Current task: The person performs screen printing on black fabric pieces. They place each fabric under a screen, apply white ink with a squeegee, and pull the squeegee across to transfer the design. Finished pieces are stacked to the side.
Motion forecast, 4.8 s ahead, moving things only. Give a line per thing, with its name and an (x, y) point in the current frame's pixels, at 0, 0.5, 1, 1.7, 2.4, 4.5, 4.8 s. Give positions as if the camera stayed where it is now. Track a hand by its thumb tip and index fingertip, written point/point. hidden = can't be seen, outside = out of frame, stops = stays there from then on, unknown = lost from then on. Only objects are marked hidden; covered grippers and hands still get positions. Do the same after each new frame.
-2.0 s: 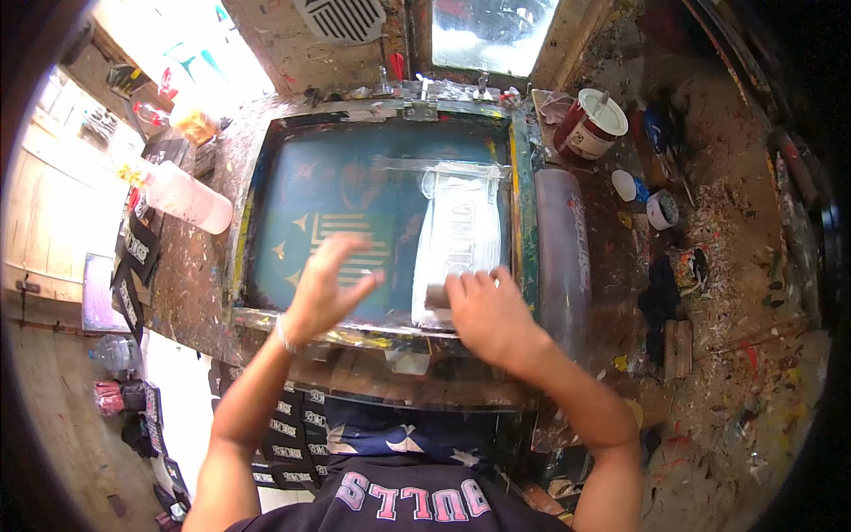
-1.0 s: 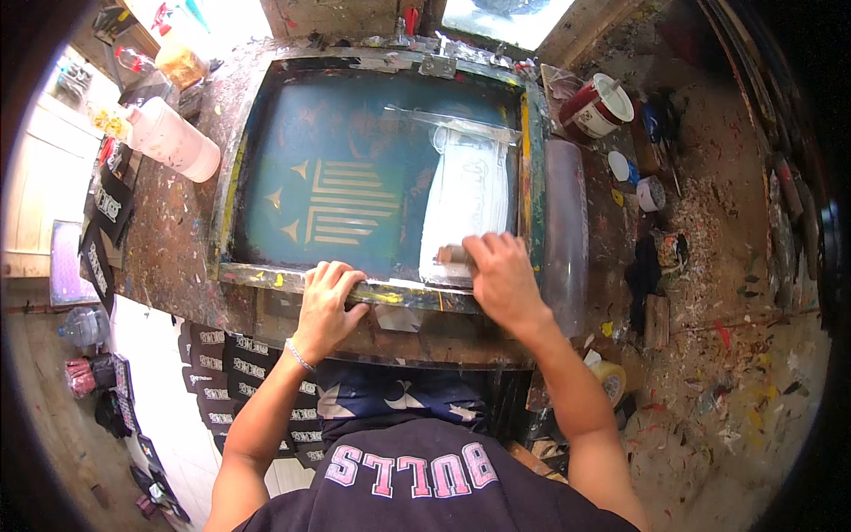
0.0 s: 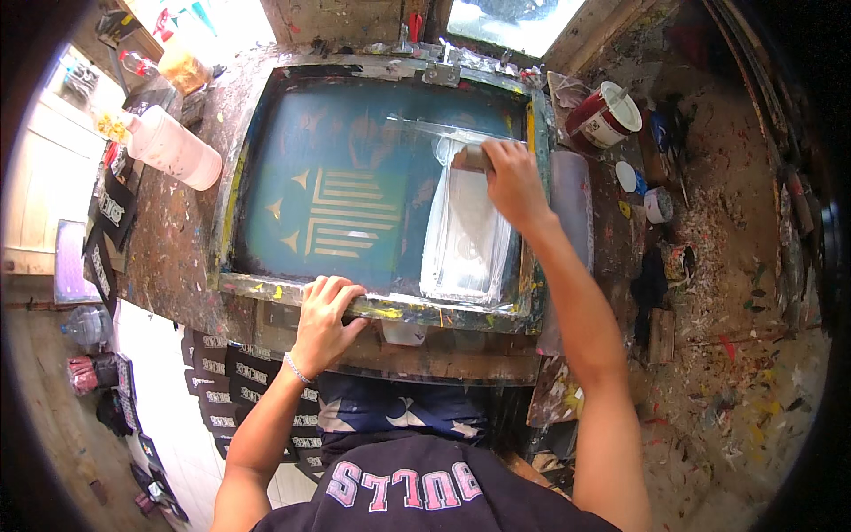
wooden squeegee: (476, 158) (475, 165) (461, 283) (536, 220) (585, 122) hidden hidden
screen printing frame with teal mesh: (383, 186) (383, 186) (380, 183) (367, 130) (365, 95) outside outside
black fabric piece with white logo: hidden hidden hidden hidden hidden (300, 402) (279, 408)
left hand: (364, 320)/(363, 292) (362, 324)/(363, 295) (368, 314)/(369, 288) (375, 262)/(327, 214) (532, 298)/(540, 285) (302, 442)/(302, 438) (302, 428)/(299, 427)
right hand: (493, 167)/(482, 150) (494, 169)/(486, 160) (485, 297)/(471, 273) (491, 225)/(550, 215) (541, 117)/(594, 126) (664, 18)/outside outside

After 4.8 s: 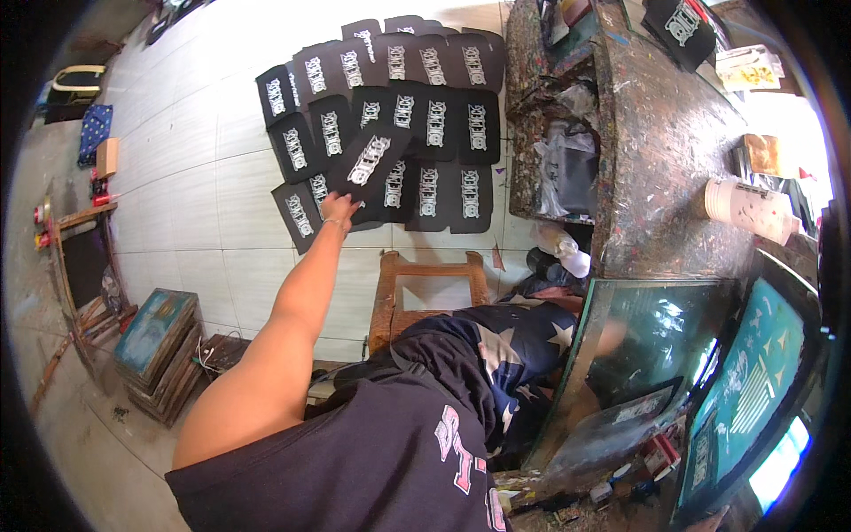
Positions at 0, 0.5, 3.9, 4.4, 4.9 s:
clear plastic sheet: (612, 432) (612, 432) (612, 432) (612, 432) (596, 449)
black fabric piece with white logo: (368, 161) (467, 176) hidden hidden hidden
left hand: (349, 194)/(346, 188) (465, 204)/(455, 209) (597, 377)/(636, 369) (595, 377)/(636, 370) (603, 489)/(611, 469)
right hand: (723, 504)/(727, 499) (714, 523)/(719, 517) unknown

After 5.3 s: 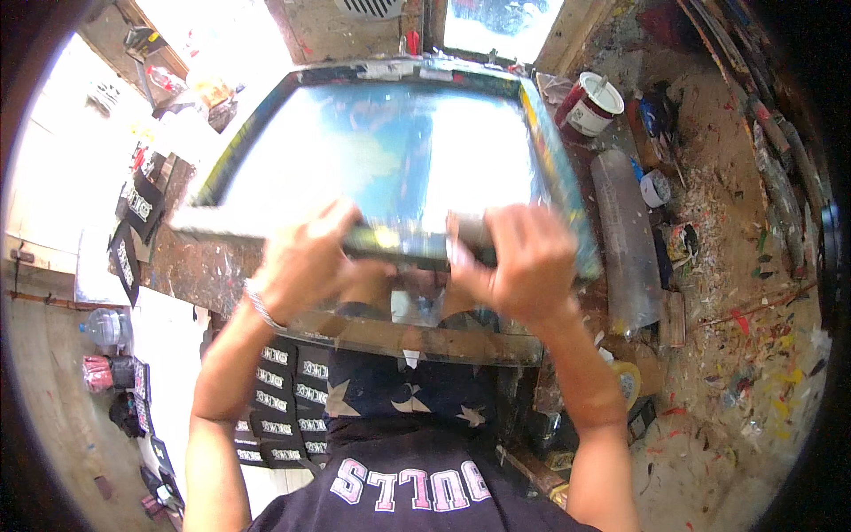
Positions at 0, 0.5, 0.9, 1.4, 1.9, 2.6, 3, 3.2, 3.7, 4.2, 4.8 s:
wooden squeegee: (472, 235) (465, 232) (478, 206) (477, 138) (465, 262) (466, 271) stops
screen printing frame with teal mesh: (388, 157) (394, 182) (394, 182) (394, 182) (396, 180) (387, 177) stops
left hand: (386, 264)/(360, 219) (396, 298)/(375, 272) (399, 301)/(375, 276) (392, 306)/(374, 279) (397, 297)/(378, 273) (399, 292)/(374, 264) (397, 288)/(374, 261) unknown
right hand: (457, 245)/(492, 215) (480, 242)/(473, 220) (497, 214)/(487, 199) (491, 143)/(483, 130) (485, 270)/(472, 255) (483, 283)/(475, 264) (482, 285)/(476, 266) stops

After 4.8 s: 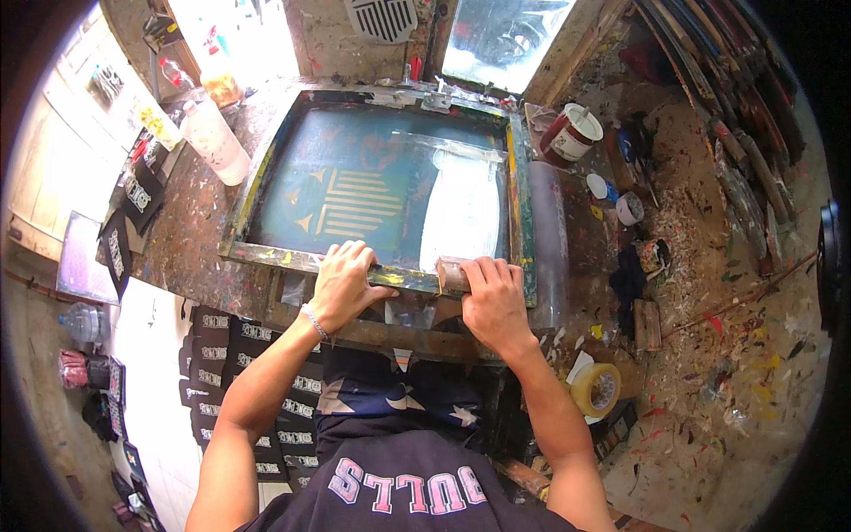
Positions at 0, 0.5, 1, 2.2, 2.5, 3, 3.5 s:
wooden squeegee: (459, 274) (458, 274) hidden (459, 275) (461, 268) (524, 134) (527, 117)
screen printing frame with teal mesh: (384, 186) (384, 186) (383, 187) (385, 186) (383, 182) (370, 123) (372, 115)

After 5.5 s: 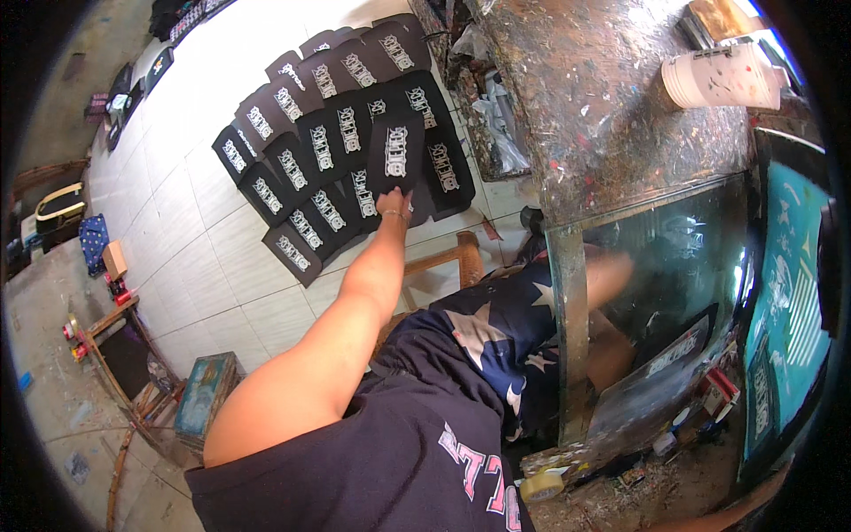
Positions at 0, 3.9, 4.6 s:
screen printing frame with teal mesh: hidden (791, 302) (684, 280)
clear plastic sheet: (652, 386) (652, 410) (653, 412)
left hand: (393, 186)/(397, 184) (651, 468)/(664, 425) (596, 316)/(623, 309)

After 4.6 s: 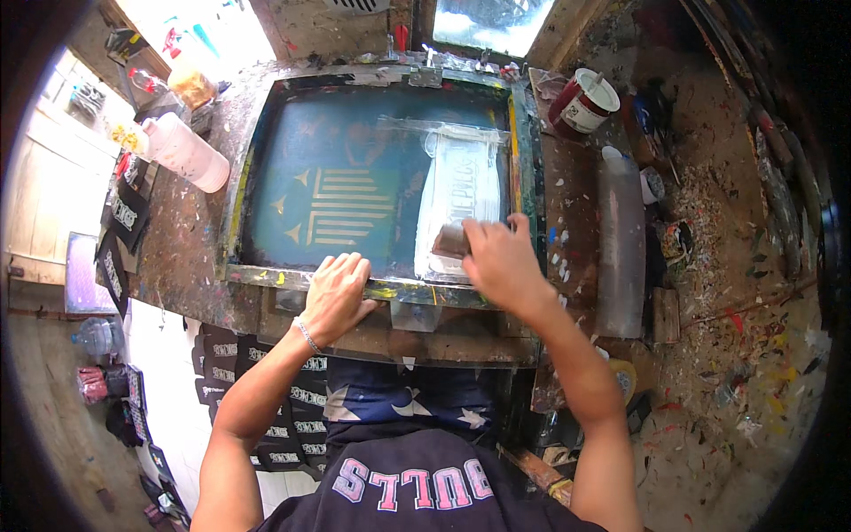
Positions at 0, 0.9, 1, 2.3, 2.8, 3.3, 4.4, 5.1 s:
wooden squeegee: (455, 242) (466, 135) (470, 141) (456, 254) (460, 146) (455, 266) (526, 148) hidden
screen printing frame with teal mesh: (382, 181) (382, 181) (382, 181) (382, 181) (382, 181) (384, 179) (362, 123) (357, 60)
left hand: (371, 303)/(362, 279) (377, 315)/(361, 290) (377, 316)/(362, 290) (375, 312)/(358, 283) (374, 312)/(358, 285) (375, 302)/(362, 278) (405, 247)/(373, 221) (438, 127)/(465, 127)
right hand: (472, 259)/(469, 231) (484, 144)/(477, 128) (484, 151)/(478, 136) (481, 254)/(469, 238) (481, 149)/(471, 137) (482, 273)/(465, 256) (484, 155)/(542, 150) (523, 19)/(570, 43)

